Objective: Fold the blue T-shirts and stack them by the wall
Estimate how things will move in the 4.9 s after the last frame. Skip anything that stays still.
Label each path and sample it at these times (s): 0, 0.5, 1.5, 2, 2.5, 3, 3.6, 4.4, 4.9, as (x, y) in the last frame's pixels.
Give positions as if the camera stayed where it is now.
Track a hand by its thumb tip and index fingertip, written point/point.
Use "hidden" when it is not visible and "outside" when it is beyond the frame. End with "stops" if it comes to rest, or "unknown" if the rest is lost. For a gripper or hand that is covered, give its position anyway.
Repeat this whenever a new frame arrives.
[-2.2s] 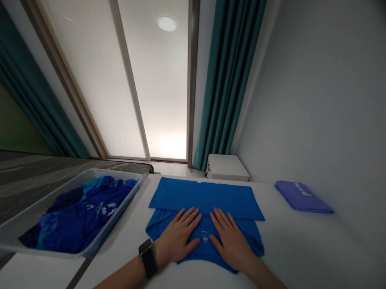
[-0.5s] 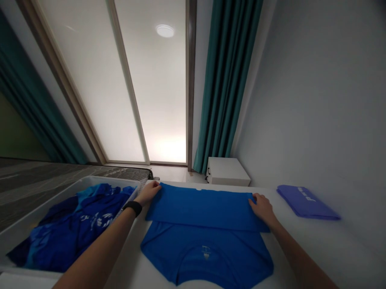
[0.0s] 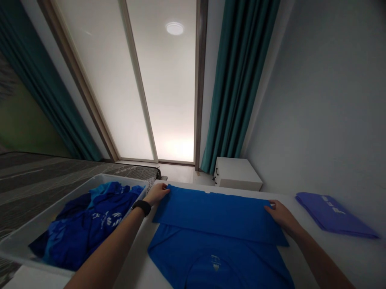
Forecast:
left hand: (169, 189)/(168, 190) (169, 192)/(166, 193) (166, 188)/(165, 190) (167, 187)/(165, 190) (168, 183)/(166, 190) (165, 181)/(165, 187) (195, 196)/(198, 188) (178, 194)/(178, 185) (177, 190)/(181, 188)
right hand: (265, 205)/(264, 202) (258, 220)/(253, 211) (266, 203)/(267, 206) (265, 201)/(269, 202) (263, 198)/(262, 198) (267, 196)/(263, 195) (232, 203)/(228, 194) (252, 204)/(253, 195) (253, 200)/(248, 195)

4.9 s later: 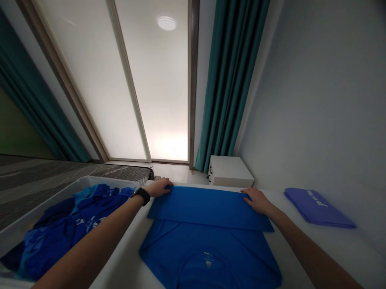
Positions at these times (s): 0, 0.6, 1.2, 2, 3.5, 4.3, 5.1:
blue marathon T-shirt: (209, 234) (210, 234) (210, 232) (206, 216) (206, 218) (208, 231) (207, 227)
left hand: (170, 191)/(174, 188) (166, 192)/(168, 189) (166, 189)/(168, 188) (163, 182)/(160, 181) (162, 195)/(159, 192) (158, 204)/(155, 201) (158, 196)/(156, 193)
right hand: (245, 198)/(240, 193) (246, 198)/(245, 198) (247, 194)/(244, 193) (256, 191)/(254, 189) (253, 203)/(250, 202) (259, 220)/(257, 219) (255, 202)/(254, 203)

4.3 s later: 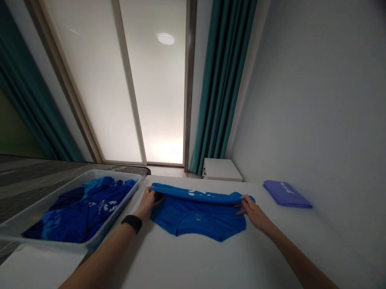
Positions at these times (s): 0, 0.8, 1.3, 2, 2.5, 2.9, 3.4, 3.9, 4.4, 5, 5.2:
blue marathon T-shirt: (200, 210) (199, 208) (197, 208) (198, 218) (199, 223) (200, 223) (199, 224) (199, 222) (202, 223) (204, 223) (208, 222)
left hand: (158, 191)/(155, 189) (159, 184)/(156, 182) (158, 185)/(155, 183) (143, 221)/(144, 222) (142, 229)/(141, 231) (144, 230)/(145, 219) (196, 227)/(200, 212) (197, 228)/(200, 213) (184, 225)/(184, 210) (152, 220)/(156, 211) (153, 220)/(158, 218)
right hand: (239, 200)/(238, 201) (237, 188)/(236, 189) (239, 189)/(239, 189) (248, 231)/(247, 234) (251, 238)/(248, 236) (244, 241)/(243, 231) (199, 226)/(198, 212) (198, 227)/(198, 212) (198, 227)/(199, 212) (206, 227)/(203, 212) (211, 221)/(208, 209)

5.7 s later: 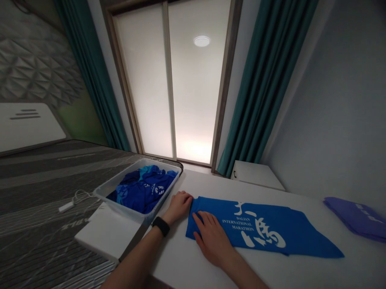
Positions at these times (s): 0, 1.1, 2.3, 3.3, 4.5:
left hand: (191, 198)/(194, 200) (193, 197)/(195, 198) (192, 197)/(194, 202) (196, 198)/(198, 199) (202, 201)/(202, 197)
right hand: (196, 232)/(193, 216) (195, 248)/(186, 231) (202, 236)/(191, 226) (196, 248)/(186, 238) (206, 230)/(198, 216)

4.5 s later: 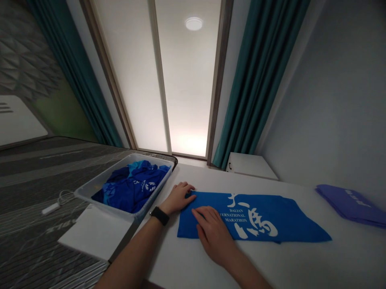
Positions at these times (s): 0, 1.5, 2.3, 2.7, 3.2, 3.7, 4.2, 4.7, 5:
blue marathon T-shirt: (247, 216) (243, 216) (239, 214) (231, 212) (226, 210) stops
left hand: (195, 196)/(195, 191) (209, 207)/(210, 193) (232, 216)/(232, 199) (224, 213)/(225, 196) (224, 211)/(225, 196) (287, 228)/(285, 213) (295, 228)/(291, 214) (296, 230)/(292, 219) (290, 220)/(290, 216)
right hand: (199, 225)/(190, 212) (235, 205)/(239, 194) (251, 211)/(253, 198) (256, 214)/(258, 201) (278, 219)/(277, 206) (291, 222)/(279, 211) (297, 212)/(293, 214) (290, 208)/(289, 211) (303, 215)/(301, 223)

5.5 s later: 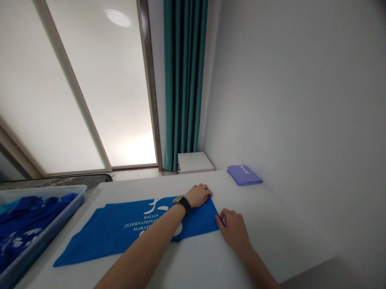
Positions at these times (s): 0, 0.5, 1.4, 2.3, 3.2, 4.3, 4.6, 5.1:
blue marathon T-shirt: (152, 224) (152, 224) (164, 221) (162, 201) (164, 209) (165, 210) (165, 211) (163, 224)
left hand: (208, 195)/(212, 197) (206, 192)/(210, 193) (124, 209)/(130, 204) (109, 195)/(111, 194) (95, 239)/(108, 235) (98, 243)/(106, 234) (97, 243)/(106, 238) (78, 282)/(89, 276)
right hand: (218, 214)/(220, 220) (220, 216)/(221, 222) (190, 199)/(186, 194) (198, 183)/(197, 182) (216, 214)/(209, 214) (183, 225)/(175, 223) (154, 226)/(149, 230) (157, 244)/(150, 252)

